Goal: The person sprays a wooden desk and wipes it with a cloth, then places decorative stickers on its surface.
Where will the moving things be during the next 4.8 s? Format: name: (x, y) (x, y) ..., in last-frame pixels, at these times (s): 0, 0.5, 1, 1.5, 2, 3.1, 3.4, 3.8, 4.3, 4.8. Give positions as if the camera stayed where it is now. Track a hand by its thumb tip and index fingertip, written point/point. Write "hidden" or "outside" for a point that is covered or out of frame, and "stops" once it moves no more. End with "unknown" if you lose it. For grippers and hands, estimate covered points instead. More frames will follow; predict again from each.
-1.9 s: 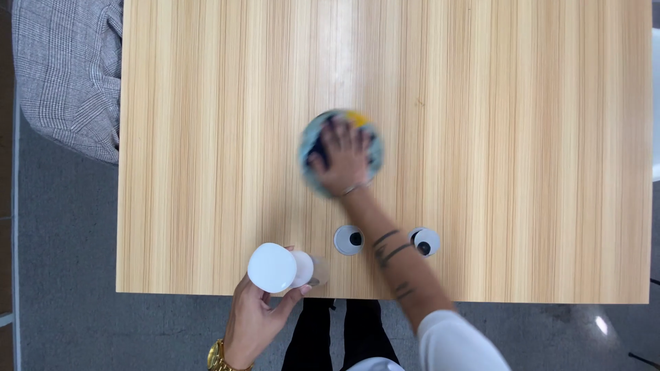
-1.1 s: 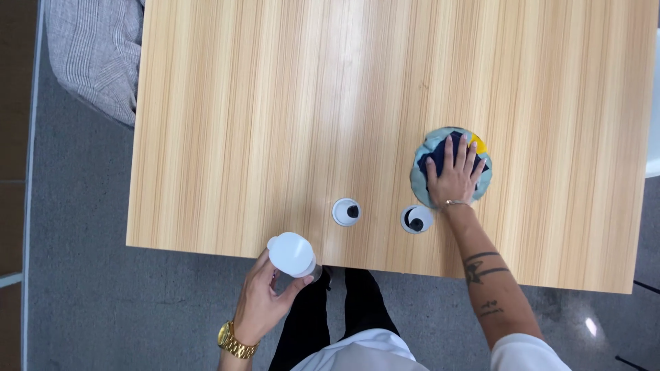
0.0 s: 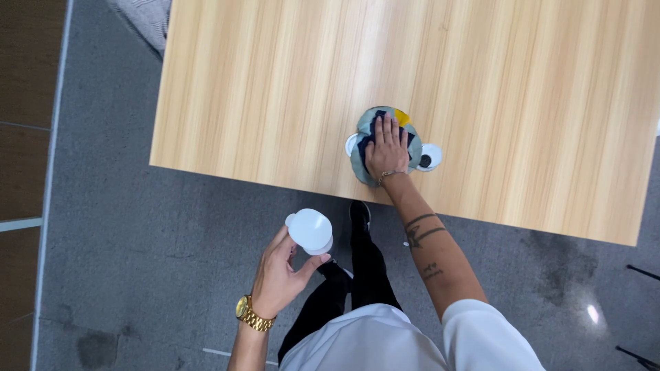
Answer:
round blue patchwork cloth: (386, 145) (467, 203) (407, 147) (300, 157) (425, 160) (371, 165) (371, 165) (371, 165) (342, 97) (289, 163)
clear spray bottle with white top: (315, 239) (305, 258) (303, 242) (285, 220) (307, 210) (321, 217) (328, 219) (322, 215) (269, 207) (243, 187)
round gray cable grommet cap: (429, 157) (429, 157) hidden hidden hidden (437, 167) (433, 157) stops
left hand: (327, 258)/(312, 233) (316, 277)/(305, 251) (314, 259)/(299, 232) (297, 235)/(281, 213) (318, 226)/(302, 204) (331, 236)/(321, 209) (337, 238)/(327, 211) (332, 233)/(321, 205) (281, 219)/(265, 201) (255, 198)/(238, 185)
right hand: (369, 147)/(380, 120) (458, 196)/(479, 176) (389, 143)/(398, 118) (290, 172)/(282, 144) (410, 162)/(419, 137) (428, 174)/(453, 155) (423, 168)/(440, 154) (384, 174)/(394, 157) (326, 118)/(340, 86) (289, 189)/(276, 159)

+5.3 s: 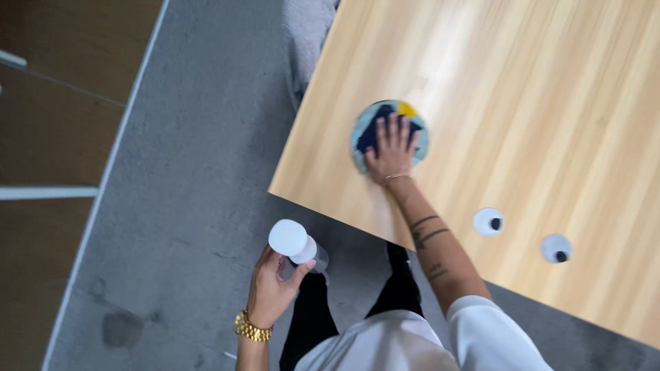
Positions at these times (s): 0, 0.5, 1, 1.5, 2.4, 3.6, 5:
round blue patchwork cloth: (389, 139) (333, 191) (382, 156) (309, 150) stops
clear spray bottle with white top: (300, 247) (217, 221) (248, 181) (301, 134) (355, 164) (363, 192) (276, 100)
left hand: (311, 262)/(294, 243) (224, 239)/(215, 208) (248, 199)/(248, 171) (292, 153)/(303, 132) (297, 133)/(308, 123) (310, 137)/(319, 137) (264, 114)/(281, 94)
right hand: (367, 151)/(382, 118) (316, 200)/(329, 171) (362, 151)/(393, 137) (295, 140)/(347, 110) (362, 135)/(376, 146) (366, 163)/(376, 181) (303, 120)/(334, 113)

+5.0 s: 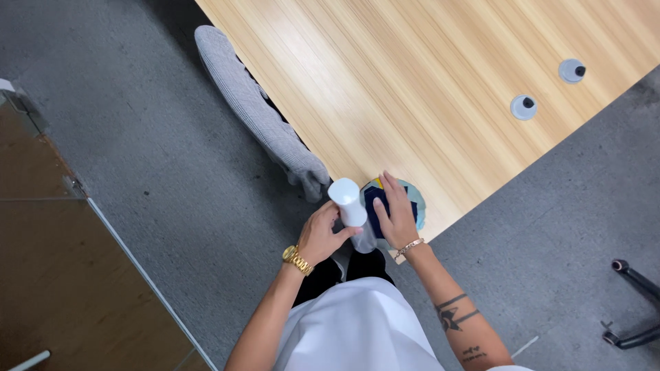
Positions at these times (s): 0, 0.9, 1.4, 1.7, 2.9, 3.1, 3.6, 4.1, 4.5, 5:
round blue patchwork cloth: (393, 209) (343, 150) (402, 75) (338, 154) (420, 59) (381, 40) (362, 137) (350, 46) (326, 113) (385, 33)
clear spray bottle with white top: (354, 214) (327, 109) (321, 105) (322, 104) (310, 97) (303, 91) (290, 88) (287, 90) (284, 87) (289, 97)
left hand: (362, 231)/(348, 208) (340, 127)/(325, 106) (334, 119)/(316, 112) (336, 120)/(317, 111) (323, 110)/(305, 102) (318, 102)/(298, 87) (306, 100)/(288, 94) (300, 102)/(281, 98) (297, 98)/(278, 89) (302, 105)/(282, 104)
right hand: (375, 202)/(382, 175) (331, 163)/(325, 135) (386, 78)/(395, 52) (330, 165)/(321, 138) (402, 61)/(407, 36) (365, 43)/(371, 18) (351, 147)/(342, 124) (334, 51)/(337, 25) (318, 125)/(305, 102) (370, 39)/(374, 13)

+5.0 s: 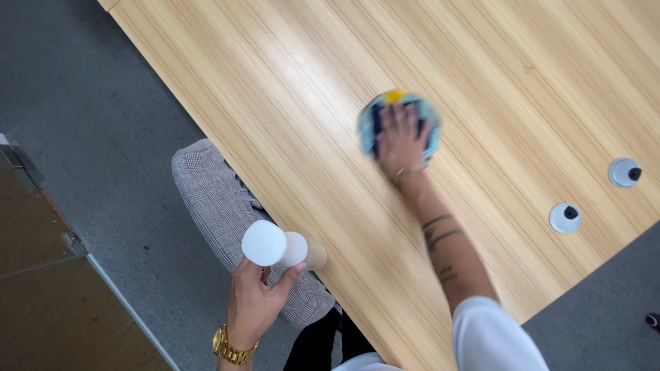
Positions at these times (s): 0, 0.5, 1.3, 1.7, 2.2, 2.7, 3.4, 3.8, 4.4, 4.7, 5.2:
round blue patchwork cloth: (399, 129) (396, 329) (374, 292) (478, 275) (430, 178) (518, 240) (518, 240) (518, 240) (518, 240) (505, 205) (582, 15)
clear spray bottle with white top: (288, 248) (305, 299) outside outside (424, 306) (497, 264) (568, 189) (569, 201) (495, 240) (502, 212) (519, 158)
left hand: (303, 265)/(280, 254) (318, 321)/(300, 294) outside outside/(378, 369) (447, 321)/(413, 311) (513, 288)/(489, 262) (508, 245)/(487, 221) (529, 249)/(502, 220) (521, 268)/(489, 243) (535, 231)/(494, 217) (557, 168)/(510, 161)
right hand: (381, 136)/(385, 108) (382, 340)/(373, 314) (358, 296)/(355, 271) (456, 278)/(458, 252) (410, 188)/(407, 160) (521, 269)/(522, 200) (563, 160)/(581, 158) (563, 167)/(558, 176) (529, 209)/(500, 186) (490, 222)/(478, 194) (542, 33)/outside

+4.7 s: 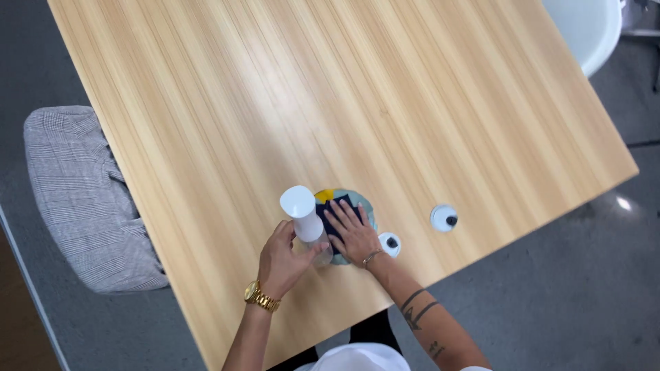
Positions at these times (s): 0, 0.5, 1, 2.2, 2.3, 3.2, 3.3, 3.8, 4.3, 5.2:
round blue patchwork cloth: (341, 226) (432, 80) (355, 167) (369, 160) (381, 176) (333, 71) (367, 42) (403, 70) (392, 69) (389, 56)
clear spray bottle with white top: (307, 225) (332, 182) (324, 164) (325, 177) (329, 173) (314, 164) (315, 163) (314, 164) (309, 160) (318, 145)
left hand: (327, 246)/(304, 229) (356, 195)/(329, 183) (351, 176)/(319, 164) (353, 189)/(320, 181) (357, 184)/(323, 175) (341, 172)/(312, 164) (341, 171)/(312, 162) (340, 172)/(312, 167) (334, 166)/(304, 155) (340, 154)/(312, 138)
right hand: (331, 240)/(326, 212) (411, 89)/(428, 64) (345, 180)/(338, 153) (369, 169)/(361, 150) (379, 181)/(369, 163) (331, 75)/(322, 53) (362, 50)/(357, 26) (400, 78)/(393, 56) (389, 78)/(385, 57) (385, 65)/(381, 43)

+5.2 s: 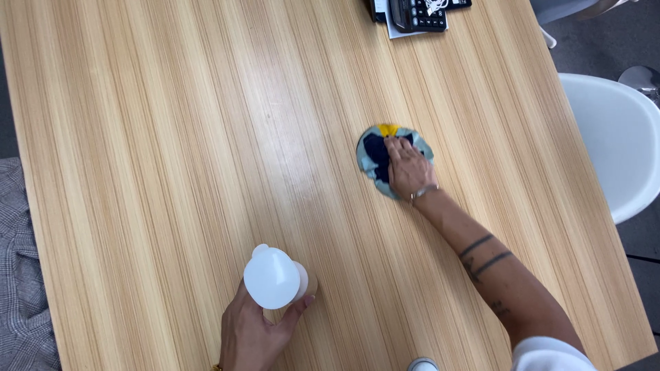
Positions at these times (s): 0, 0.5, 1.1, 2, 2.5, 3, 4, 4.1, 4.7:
round blue patchwork cloth: (395, 161) (384, 191) (299, 145) (302, 211) (452, 217) (248, 347) outside outside (122, 284)
clear spray bottle with white top: (284, 279) (289, 270) (245, 286) (207, 357) outside outside outside outside outside
left hand: (308, 299)/(279, 264) (312, 289)/(285, 257) (278, 299)/(242, 267) (245, 366)/(211, 350) outside outside outside outside outside
right hand: (389, 163)/(389, 137) (380, 192)/(376, 167) (277, 157)/(285, 120) (284, 220)/(289, 186) (430, 215)/(458, 190) outside/(225, 329) outside/(120, 362) outside (102, 278)/(110, 249)

